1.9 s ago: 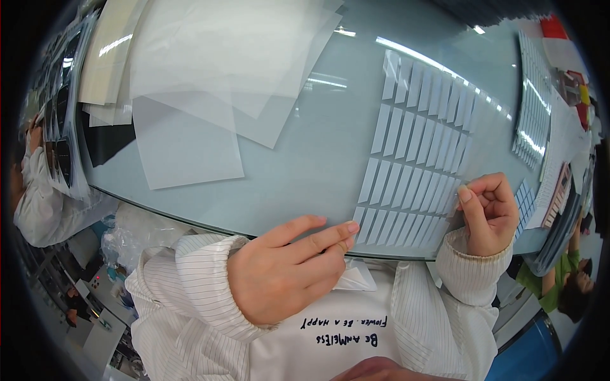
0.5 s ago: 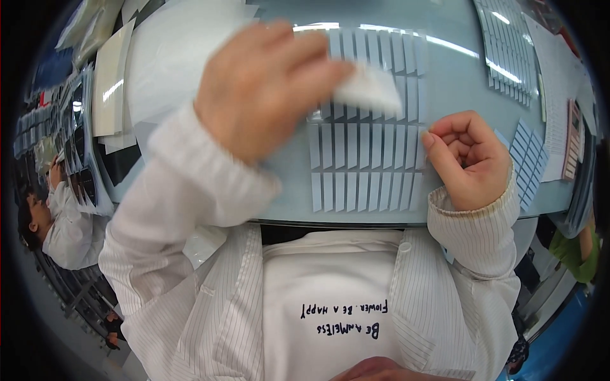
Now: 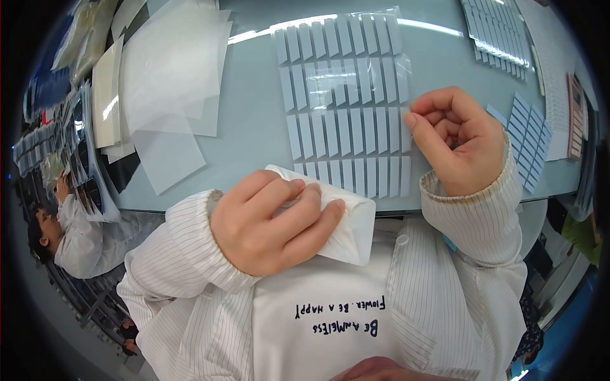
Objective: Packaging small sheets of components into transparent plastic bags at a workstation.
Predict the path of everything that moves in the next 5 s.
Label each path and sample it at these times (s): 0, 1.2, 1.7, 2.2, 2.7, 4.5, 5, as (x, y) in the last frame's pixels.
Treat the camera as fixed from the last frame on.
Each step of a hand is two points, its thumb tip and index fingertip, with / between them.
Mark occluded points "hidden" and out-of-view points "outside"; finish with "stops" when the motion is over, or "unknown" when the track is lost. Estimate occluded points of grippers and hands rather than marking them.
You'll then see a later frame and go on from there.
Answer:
white cloth-wrapped pad: (334, 219) (380, 197) (383, 128) (358, 41) (318, 248) (199, 154) (199, 154)
clear plastic film: (349, 109) (348, 104) (348, 104) (348, 104) (348, 104) (345, 88) (330, 147)
left hand: (300, 220)/(328, 200) (341, 190)/(376, 167) (323, 116)/(370, 99) (319, 48)/(335, 40) (292, 243)/(315, 230) (329, 217)/(340, 186) (327, 211)/(335, 189)
right hand: (413, 121)/(418, 115) (442, 104)/(444, 82) (441, 103)/(440, 80) (445, 92)/(443, 71) (435, 93)/(436, 62) (379, 130)/(358, 107) (357, 218)/(349, 210)

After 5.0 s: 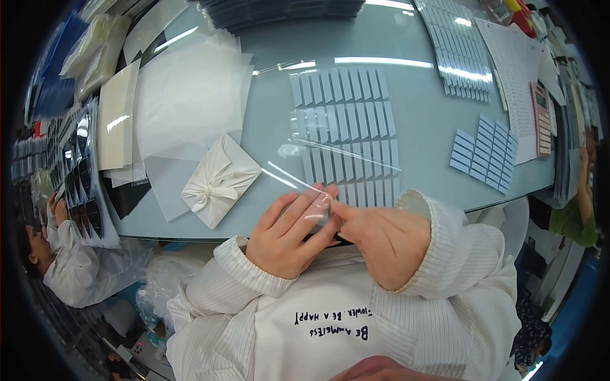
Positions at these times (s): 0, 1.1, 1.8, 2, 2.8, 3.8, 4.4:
sheet of pale blue components: (347, 138) (347, 138) (348, 140) (349, 140) (464, 42) (444, 41) (444, 41)
clear plastic film: (334, 176) (318, 257) hidden hidden hidden hidden hidden
left hand: (329, 234)/(335, 214) (310, 244)/(326, 216) (333, 197)/(337, 143) (339, 201)/(331, 138) (204, 159)/(190, 127) outside outside
right hand: (359, 235)/(353, 226) (328, 323)/(322, 320) (425, 153)/(425, 116) (430, 216)/(425, 166) (507, 85)/(503, 81) (455, 111)/(458, 110) (428, 120)/(431, 118)

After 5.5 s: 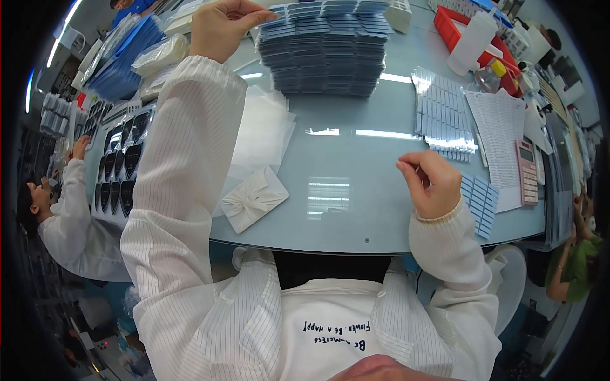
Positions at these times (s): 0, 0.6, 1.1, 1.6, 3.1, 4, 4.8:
sheet of pale blue components: (326, 10) (318, 11) (321, 4) outside outside (294, 62) (338, 196)
left hand: (260, 16)/(256, 14) (266, 22)/(259, 15) (266, 17)/(265, 16) (263, 10)/(261, 9) outside (282, 104)/(277, 100) (272, 225)/(276, 213)
right hand: (401, 163)/(405, 161) (376, 14)/(376, 5) (378, 5)/(376, 1) outside (364, 16)/(363, 11) (358, 117)/(324, 116) (363, 190)/(356, 179)

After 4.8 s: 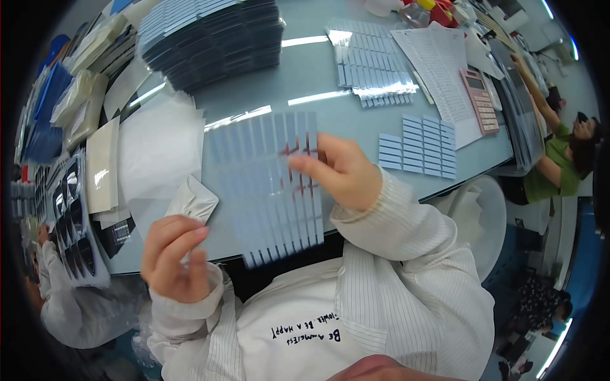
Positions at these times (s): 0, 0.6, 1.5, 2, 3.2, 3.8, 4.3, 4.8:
sheet of pale blue components: (267, 186) (278, 165) stops
clear plastic film: hidden hidden hidden hidden (231, 172) (236, 255) (246, 264) (249, 269)
translucent white backing sheet: hidden hidden hidden hidden (235, 170) (238, 254) (249, 264) (251, 268)
left hand: (204, 243)/(204, 229) (273, 235)/(267, 198) (264, 236)/(264, 208) (245, 234)/(235, 201) (240, 272)/(235, 284) (223, 219)/(211, 185) (234, 227)/(223, 207) (236, 234)/(226, 218)
right hand: (294, 169)/(285, 159) (287, 134)/(289, 115) (310, 168)/(309, 124) (323, 161)/(316, 114) (277, 209)/(255, 168) (276, 261)/(261, 246) (272, 257)/(256, 236) (275, 260)/(257, 239)

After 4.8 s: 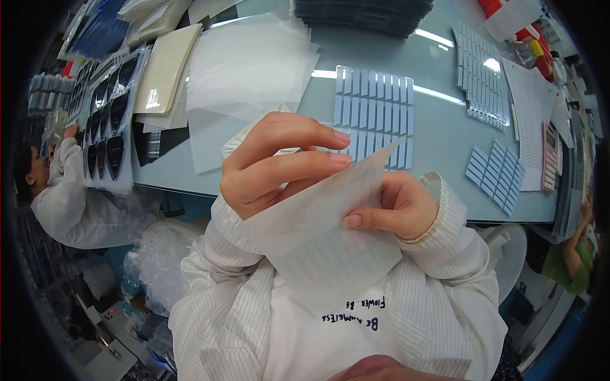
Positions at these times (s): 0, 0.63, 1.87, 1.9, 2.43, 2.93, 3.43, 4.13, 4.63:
white cloth-wrapped pad: (233, 144) (233, 144) (233, 144) (233, 144) (233, 144) (273, 185) (325, 245) (321, 233) (321, 234)
clear plastic film: (326, 227) (327, 233) (406, 77) (423, 71) (485, 64) (429, 113) (408, 127) (401, 135) (400, 135)
translucent white backing sheet: (326, 227) (327, 233) (301, 133) (299, 126) (247, 75) (247, 75) hidden hidden hidden
left hand: (338, 184)/(346, 163) (331, 185)/(336, 166) (296, 150)/(284, 126) (288, 139)/(277, 116) (208, 67)/(181, 47) (279, 214)/(277, 189) (311, 252)/(323, 238) (306, 236)/(314, 232) (304, 235)/(313, 232)
right hand: (348, 226)/(335, 197) (344, 227)/(332, 203) (428, 142)/(432, 135) (439, 137)/(443, 132) (485, 122)/(487, 122) (451, 134)/(453, 133) (435, 148)/(440, 145) stops

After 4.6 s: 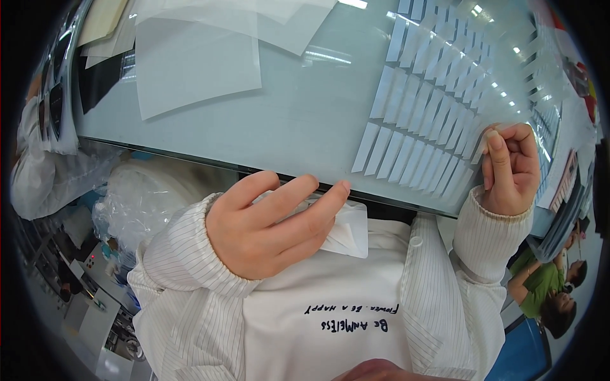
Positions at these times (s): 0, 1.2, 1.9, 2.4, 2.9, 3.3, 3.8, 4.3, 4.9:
white cloth-wrapped pad: (338, 229) (340, 227) (340, 228) (344, 220) (354, 218) (362, 220) (366, 218) (365, 219) (359, 228)
left hand: (304, 207)/(317, 208) (303, 207)/(318, 208) (302, 208)/(318, 208) (308, 197)/(313, 204) (308, 203)/(312, 205) (319, 199)/(325, 199) (321, 212)/(331, 200) (320, 212)/(330, 203) (313, 225)/(321, 214)
right hand: (493, 133)/(497, 133) (492, 133)/(497, 131) (493, 133)/(496, 132) (493, 133)/(496, 132) (492, 133)/(496, 131) (491, 133)/(496, 131) (489, 135)/(495, 134) (488, 138)/(495, 136) (488, 144)/(496, 143)

